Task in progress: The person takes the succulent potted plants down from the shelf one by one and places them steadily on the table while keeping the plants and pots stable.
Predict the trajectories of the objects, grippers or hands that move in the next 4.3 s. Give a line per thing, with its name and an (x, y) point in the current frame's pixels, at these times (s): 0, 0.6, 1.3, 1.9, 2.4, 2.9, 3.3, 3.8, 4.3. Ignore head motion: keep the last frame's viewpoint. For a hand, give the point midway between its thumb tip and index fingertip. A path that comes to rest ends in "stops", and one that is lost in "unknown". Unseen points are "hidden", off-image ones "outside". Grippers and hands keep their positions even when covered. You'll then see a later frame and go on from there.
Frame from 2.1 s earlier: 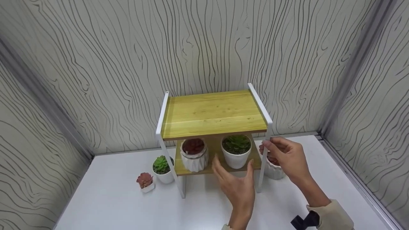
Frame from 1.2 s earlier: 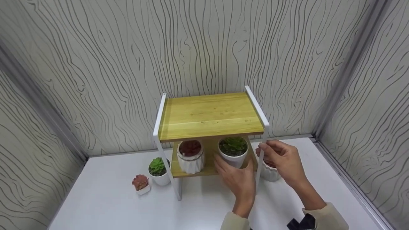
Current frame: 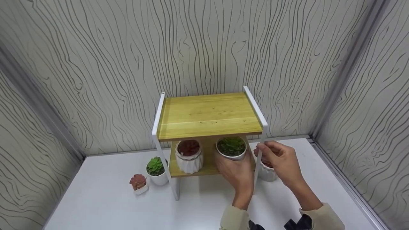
green succulent in smooth white pot: (231, 152) (230, 151) (229, 152) (229, 160) (224, 167) (210, 171) (199, 176) (180, 183) (161, 185)
left hand: (236, 150) (236, 151) (233, 154) (234, 161) (231, 169) (218, 173) (208, 177) (189, 185) (172, 188)

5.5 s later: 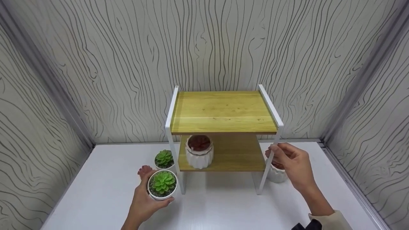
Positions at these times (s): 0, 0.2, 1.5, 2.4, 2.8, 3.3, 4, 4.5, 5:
left hand: (171, 188) (172, 190) (170, 189) (170, 189) (169, 189) (169, 185) (173, 175) (176, 169) (176, 160)
right hand: (275, 154) (275, 154) (275, 155) (275, 155) (274, 155) (274, 155) (283, 149) (272, 157) (247, 161)

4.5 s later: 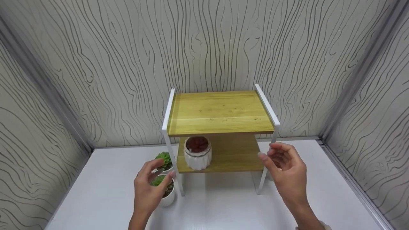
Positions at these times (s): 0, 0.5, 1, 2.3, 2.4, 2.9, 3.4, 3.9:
left hand: (175, 171) (174, 162) (176, 158) (180, 157) (181, 157) (179, 156) stops
right hand: (270, 156) (245, 161) (232, 160) (206, 159) (206, 158) (200, 155) stops

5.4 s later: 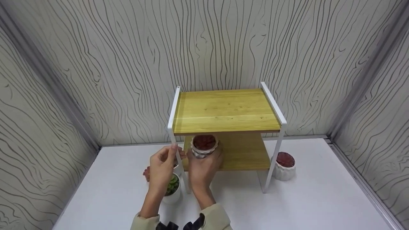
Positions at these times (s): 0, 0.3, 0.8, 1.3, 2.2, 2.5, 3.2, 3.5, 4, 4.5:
red succulent in ribbed white pot: (204, 148) (206, 149) (209, 152) (215, 155) (225, 161) (229, 163) (243, 172) (253, 174) (275, 178) (286, 183)
right hand: (209, 150) (210, 151) (212, 154) (219, 158) (228, 164) (231, 165) (246, 174) (256, 177) (276, 181) (287, 187)

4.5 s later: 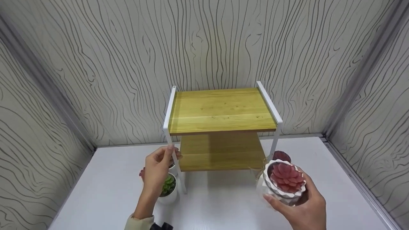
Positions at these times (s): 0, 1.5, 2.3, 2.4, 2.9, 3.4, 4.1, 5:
red succulent in ribbed white pot: (282, 182) (299, 189) (294, 188) (294, 188) (290, 190) stops
right hand: (283, 186) (300, 191) (296, 189) (295, 189) (291, 190) stops

